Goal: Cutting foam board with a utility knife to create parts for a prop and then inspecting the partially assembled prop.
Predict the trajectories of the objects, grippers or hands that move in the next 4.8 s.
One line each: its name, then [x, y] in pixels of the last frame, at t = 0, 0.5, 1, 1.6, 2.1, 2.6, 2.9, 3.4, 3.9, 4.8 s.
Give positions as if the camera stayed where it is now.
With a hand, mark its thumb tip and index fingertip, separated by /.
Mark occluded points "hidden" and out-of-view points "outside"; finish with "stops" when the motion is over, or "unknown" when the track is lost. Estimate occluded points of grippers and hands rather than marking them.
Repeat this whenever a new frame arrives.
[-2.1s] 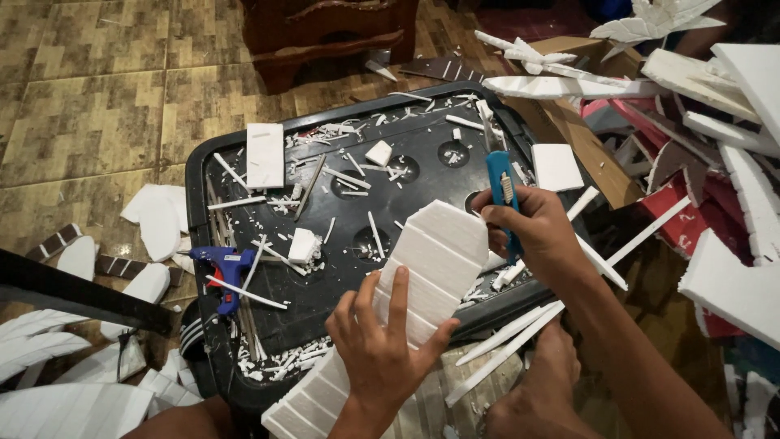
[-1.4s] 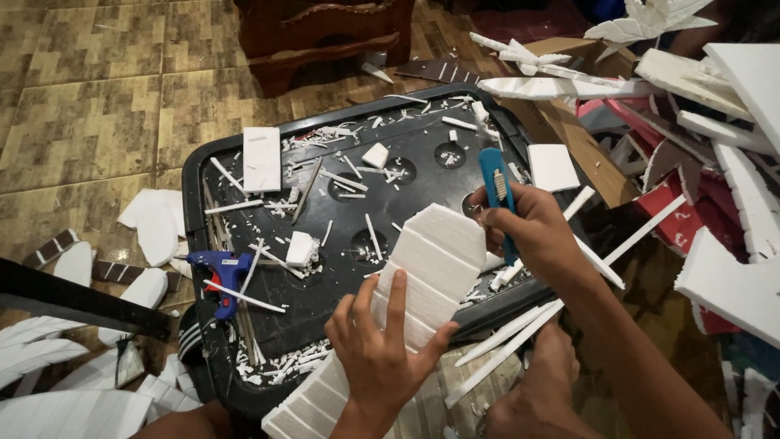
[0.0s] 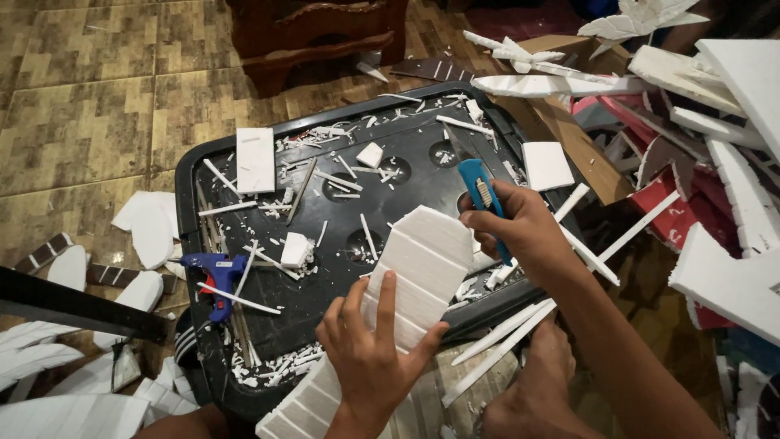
white ribbed foam trunk piece: [380, 320] [379, 323] [379, 323] [379, 327] [361, 307] [340, 304] [367, 322] [367, 308] [377, 305] [377, 305]
blue utility knife: [481, 195] [475, 197] [474, 197] [479, 194] [463, 208] [466, 214] [459, 240] [456, 252] stops
left hand: [445, 325]/[390, 275] [445, 326]/[393, 277] [444, 326]/[391, 277] [438, 335]/[397, 273] [395, 307]/[344, 262] [316, 283]/[298, 261] [342, 304]/[325, 281] [336, 302]/[329, 286] [348, 295]/[337, 283] [349, 295]/[337, 283]
right hand: [467, 223]/[466, 213] [465, 229]/[463, 217] [464, 228]/[462, 217] [468, 222]/[466, 215] [447, 225]/[450, 227] [454, 226]/[451, 219] [471, 260]/[467, 244] [503, 254]/[504, 225] [511, 269]/[516, 249] [506, 270]/[514, 254]

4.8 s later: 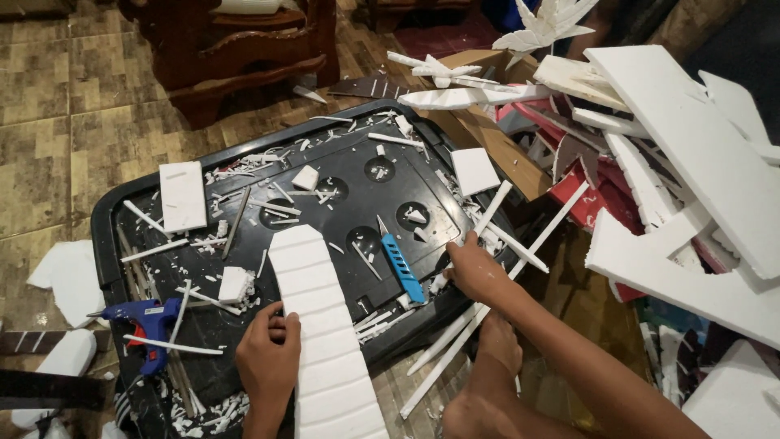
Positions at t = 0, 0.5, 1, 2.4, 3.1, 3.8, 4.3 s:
white foam sheet with curved cutout: [695, 285] [695, 285] [695, 285] [761, 282] outside [715, 295] [715, 295]
right hand: [448, 275]/[454, 258] [448, 274]/[454, 257] [446, 272]/[456, 254] [680, 248]/[713, 262] [510, 300]/[480, 310] [524, 254]/[524, 247] [526, 293]/[530, 276]

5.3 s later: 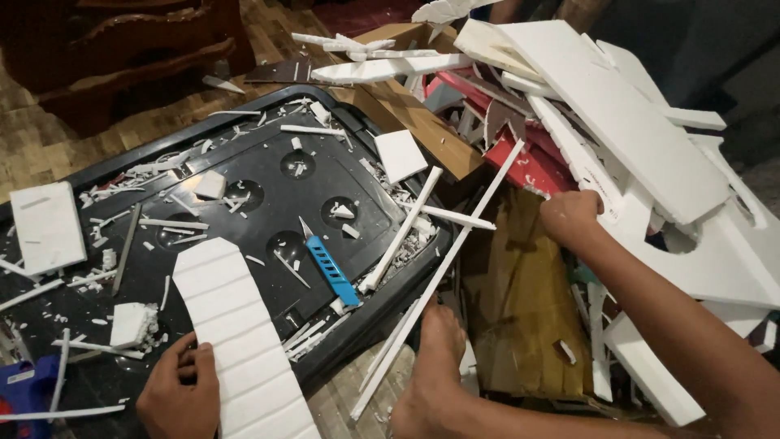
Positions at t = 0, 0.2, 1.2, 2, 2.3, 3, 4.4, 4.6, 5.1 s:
pink and brown foam palm tree: hidden hidden hidden [578, 81] [531, 57] [457, 177] [293, 228] [296, 228] [221, 258]
white foam sheet with curved cutout: [692, 268] [692, 270] [688, 284] stops
large rectangular white foam sheet: [609, 110] [609, 110] [614, 104] [630, 105] [616, 153] stops
left hand: [202, 351]/[189, 342] [202, 354]/[190, 344] [202, 352]/[190, 343] [205, 353]/[194, 343] [206, 348]/[194, 339] [198, 353]/[184, 343] [338, 372]/[338, 345] [337, 372]/[336, 343] [258, 430]/[239, 396]
right hand: [562, 219]/[564, 223] [556, 221]/[562, 221] [597, 182]/[596, 177] [623, 125]/[614, 115] [418, 297]/[418, 281] [563, 296]/[538, 272] [507, 384]/[487, 379] [508, 382]/[490, 380] [514, 379]/[494, 376]

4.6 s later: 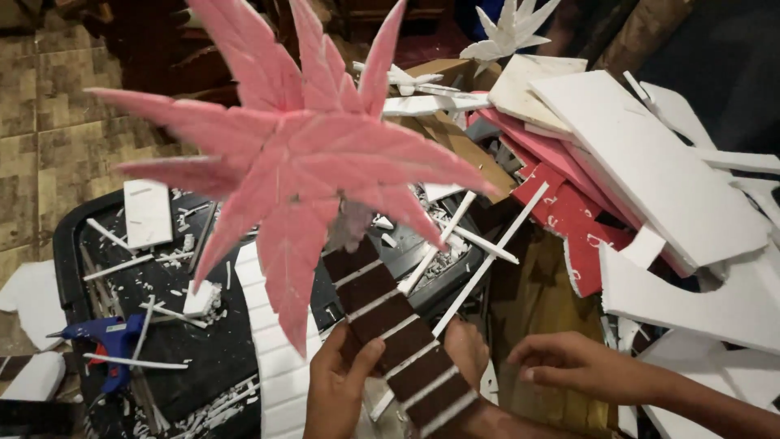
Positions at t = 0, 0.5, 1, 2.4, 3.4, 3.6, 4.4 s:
pink and brown foam palm tree: [345, 228] [281, 249] [227, 285] [313, 264] [456, 264] stops
left hand: [377, 347]/[377, 325] [304, 396]/[290, 365] [264, 435]/[256, 394] [299, 433]/[284, 388] outside/[407, 387] [408, 437]/[402, 385] [118, 385]/[112, 372]
right hand: [531, 375]/[514, 374] [538, 375]/[518, 373] [538, 373]/[525, 375] [548, 379]/[530, 378] [478, 353]/[443, 376] [477, 350]/[450, 375] [485, 343]/[476, 377]

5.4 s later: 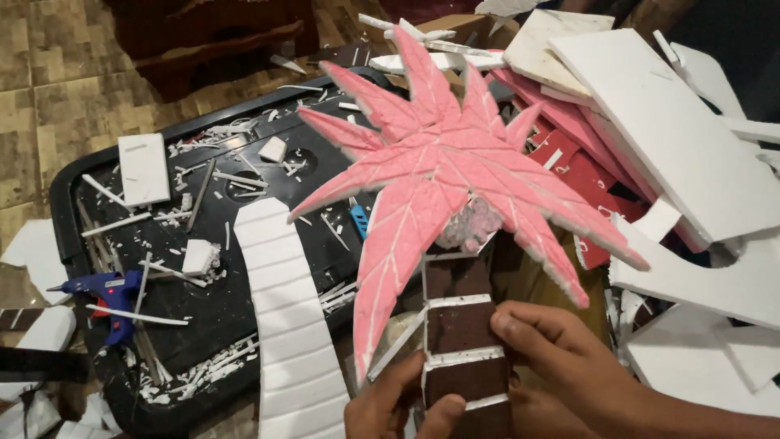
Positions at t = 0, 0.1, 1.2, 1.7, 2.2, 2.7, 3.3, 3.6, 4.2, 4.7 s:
pink and brown foam palm tree: [461, 232] [468, 231] [481, 237] [479, 236] [465, 235] [436, 261] [450, 241] [482, 229] [492, 231] [495, 229]
left hand: [450, 410]/[432, 359] [452, 405]/[428, 352] [449, 396]/[454, 365] [453, 394]/[450, 369] [468, 414]/[457, 381] [467, 393]/[473, 398] [466, 422]/[461, 373] [446, 399]/[430, 348] [436, 385]/[428, 342] [431, 373]/[427, 334]
right hand: [502, 328]/[481, 350] [507, 325]/[480, 338] [510, 339]/[496, 370] [510, 337]/[493, 364] [507, 327]/[471, 343] [500, 332]/[468, 348] [502, 320]/[479, 345] [503, 322]/[493, 342] [504, 333]/[495, 329] [507, 323]/[493, 347]

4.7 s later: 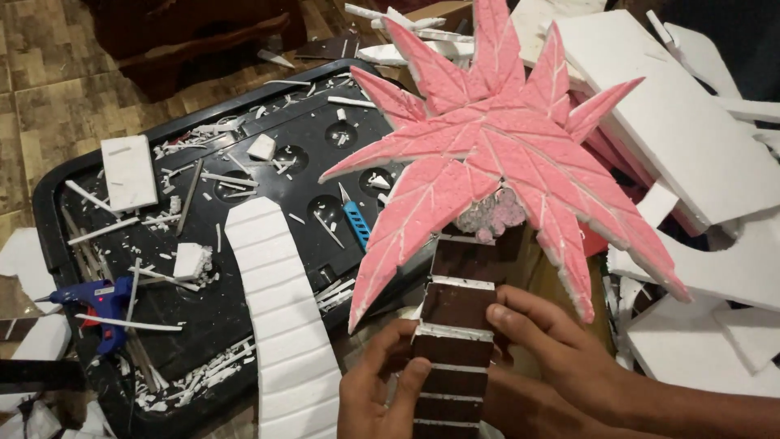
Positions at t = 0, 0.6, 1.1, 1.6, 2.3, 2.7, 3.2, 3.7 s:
pink and brown foam palm tree: [485, 219] [484, 220] [483, 224] [469, 230] [458, 233] [412, 228] [324, 258] [285, 268]
left hand: [423, 367]/[419, 328] [428, 376]/[419, 337] [436, 373]/[439, 342] [439, 373]/[438, 351] [445, 379]/[437, 353] [415, 376]/[384, 326] [352, 358]/[299, 307] [296, 374]/[248, 318]
right hand: [499, 315]/[486, 338] [507, 321]/[474, 325] [510, 323]/[479, 322] [508, 326]/[480, 329] [500, 318]/[488, 349] [459, 301]/[454, 329] [367, 297]/[357, 321] [352, 345]/[348, 376]

